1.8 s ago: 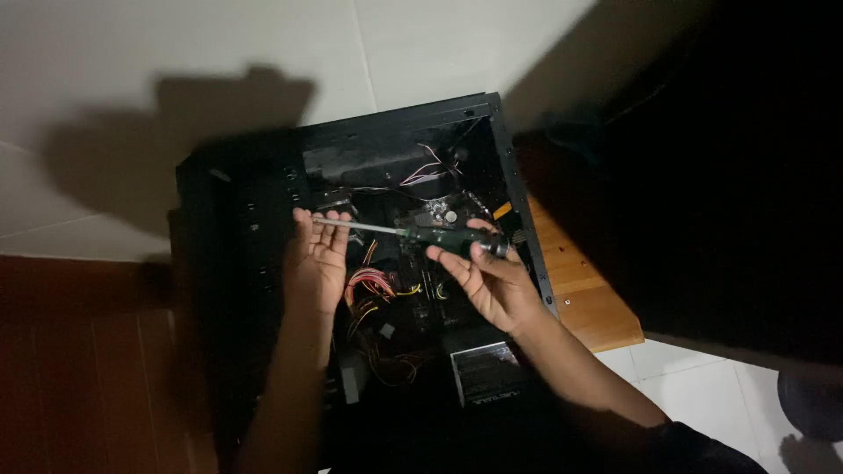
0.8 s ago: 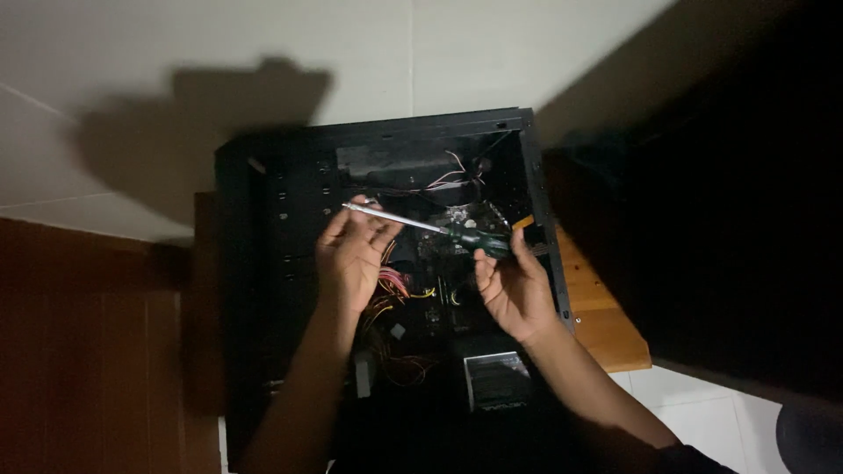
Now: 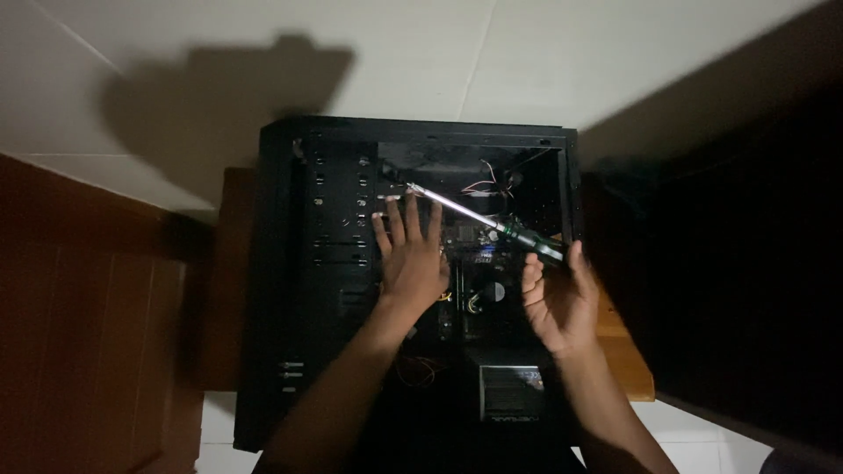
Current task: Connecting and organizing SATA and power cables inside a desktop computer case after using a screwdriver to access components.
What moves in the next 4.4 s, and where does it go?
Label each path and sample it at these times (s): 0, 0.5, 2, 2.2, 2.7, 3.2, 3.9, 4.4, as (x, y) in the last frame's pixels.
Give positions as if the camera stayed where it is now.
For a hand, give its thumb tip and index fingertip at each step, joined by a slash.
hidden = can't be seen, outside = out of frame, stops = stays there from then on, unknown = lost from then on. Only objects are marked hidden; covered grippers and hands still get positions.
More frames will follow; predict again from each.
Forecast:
green-handled screwdriver: (501, 228) (510, 224) (508, 207) (490, 192) (481, 185) stops
left hand: (440, 263)/(437, 206) (447, 251)/(430, 190) (434, 210)/(436, 198) (438, 209)/(438, 200) (422, 203)/(413, 184) (423, 206)/(410, 187) (434, 215)/(417, 182) (443, 234)/(421, 191)
right hand: (580, 243)/(558, 249) (590, 245)/(570, 252) (589, 223)/(585, 236) (568, 204)/(559, 207) (553, 199)/(543, 196) (542, 205)/(535, 199) (546, 202)/(539, 196) (548, 198)/(540, 195)

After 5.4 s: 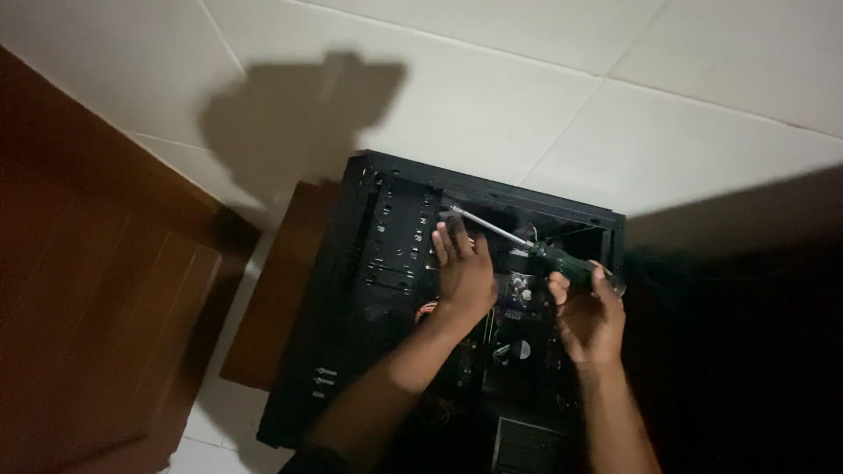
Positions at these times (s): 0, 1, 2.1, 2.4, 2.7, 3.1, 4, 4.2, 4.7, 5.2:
green-handled screwdriver: (536, 248) (541, 249) (537, 250) (539, 252) (543, 250) (542, 251) (515, 279) (473, 302) (451, 313) (452, 310)
left hand: (491, 282)/(477, 240) (480, 279)/(457, 233) (480, 263)/(471, 255) (482, 244)/(471, 232) (484, 241)/(468, 228) (487, 240)/(467, 225) (525, 314)/(520, 283) (480, 305)/(486, 291) (458, 314)/(473, 312) (461, 313)/(475, 314)
right hand: (596, 273)/(589, 264) (602, 273)/(596, 266) (593, 272)/(588, 265) (595, 273)/(591, 265) (601, 275)/(596, 267) (599, 275)/(593, 267) (573, 295)/(562, 274) (527, 310)/(517, 288) (470, 243)/(467, 226) (453, 231)/(456, 246)

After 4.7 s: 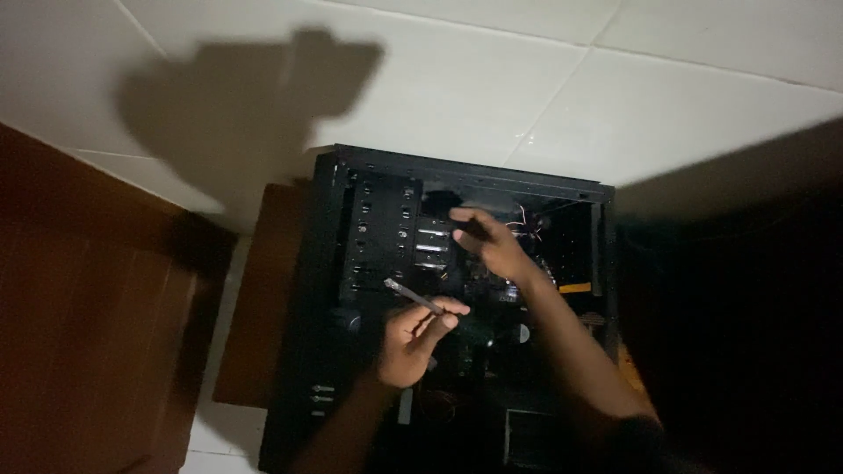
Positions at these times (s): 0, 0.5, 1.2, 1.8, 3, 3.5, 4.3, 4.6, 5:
green-handled screwdriver: (445, 315) (446, 311) (444, 309) (447, 311) (540, 241) (530, 242) (536, 238) stops
left hand: (453, 316)/(468, 310) (456, 314)/(470, 312) (459, 309)/(465, 305) (465, 314)/(471, 309) (475, 279)/(460, 221) (481, 268)/(470, 232) (477, 222)/(451, 215) (465, 229)/(457, 231) (460, 231)/(452, 226)
right hand: (456, 233)/(451, 214) (437, 222)/(441, 235) (429, 225)/(439, 240) (428, 227)/(442, 239) (562, 279)/(552, 266) (555, 278)/(545, 264) (561, 277)/(553, 262) stops

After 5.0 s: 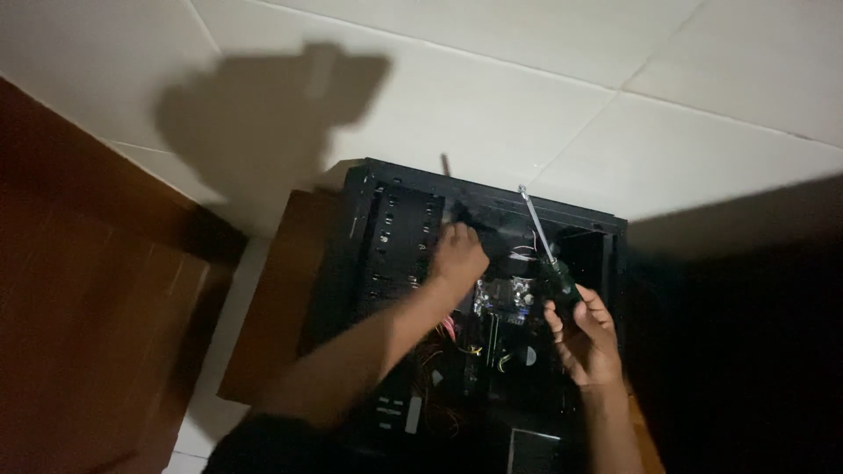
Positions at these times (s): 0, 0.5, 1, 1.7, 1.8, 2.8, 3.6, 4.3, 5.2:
green-handled screwdriver: (552, 259) (533, 262) (531, 263) (533, 226) (527, 227) (497, 219) (456, 200) (463, 186) (461, 180)
left hand: (477, 249)/(470, 244) (495, 260)/(489, 251) (496, 319)/(491, 249) (483, 259)/(476, 241) (482, 262)/(478, 240) (479, 268)/(473, 240) (472, 262)/(472, 239) (469, 257)/(471, 237) (466, 283)/(466, 238)
right hand: (577, 303)/(571, 288) (560, 299)/(554, 285) (564, 302)/(563, 288) (566, 244)/(600, 220) (559, 241)/(592, 214) (519, 235)/(535, 210) (451, 199)/(440, 156) (467, 186)/(477, 148) (469, 184)/(470, 138)

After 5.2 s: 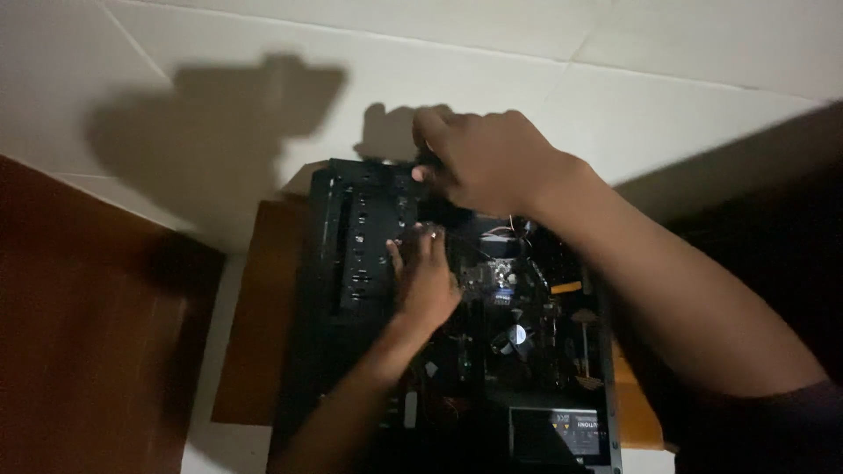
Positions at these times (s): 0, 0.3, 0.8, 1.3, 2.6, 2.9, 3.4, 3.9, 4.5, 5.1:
left hand: (447, 275)/(441, 231) (425, 269)/(437, 235) (443, 270)/(449, 233) (442, 273)/(447, 229) (448, 276)/(449, 230) (446, 274)/(448, 228) (448, 267)/(448, 226) (447, 272)/(448, 227) stops
right hand: (432, 177)/(428, 130) (426, 171)/(433, 134) (423, 178)/(423, 137) (418, 161)/(420, 127) (419, 161)/(434, 143) (461, 192)/(444, 171) (399, 186)/(420, 157) (430, 181)/(417, 166) (411, 168)/(417, 149) (423, 174)/(434, 144)

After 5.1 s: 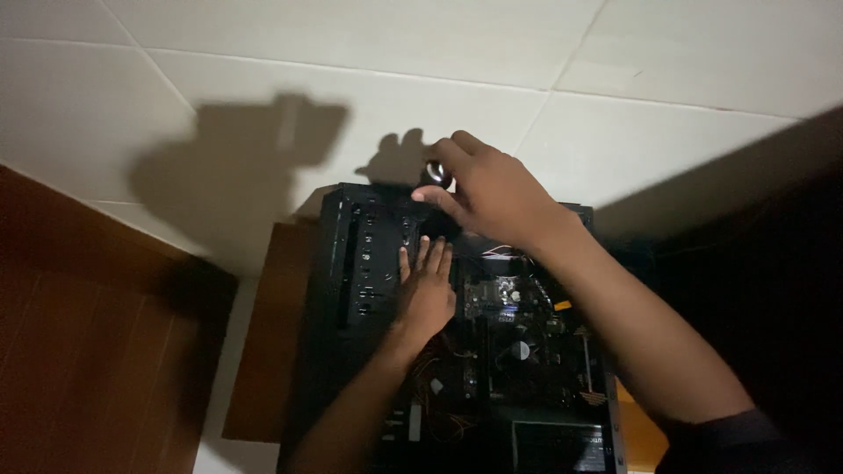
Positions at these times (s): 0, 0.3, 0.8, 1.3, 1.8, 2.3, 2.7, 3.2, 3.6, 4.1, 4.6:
green-handled screwdriver: (431, 184) (434, 186) (434, 193) (438, 193) (450, 201) (441, 191) (440, 198) (442, 186) (443, 197) (443, 185) (444, 199)
right hand: (418, 192)/(429, 165) (413, 192)/(427, 158) (435, 201)/(426, 174) (446, 199)/(429, 182) (450, 204)/(437, 188) (425, 206)/(433, 170) (438, 211)/(442, 192) (432, 201)/(447, 169) (462, 204)/(442, 181) (424, 194)/(460, 186) (477, 202)/(438, 181)

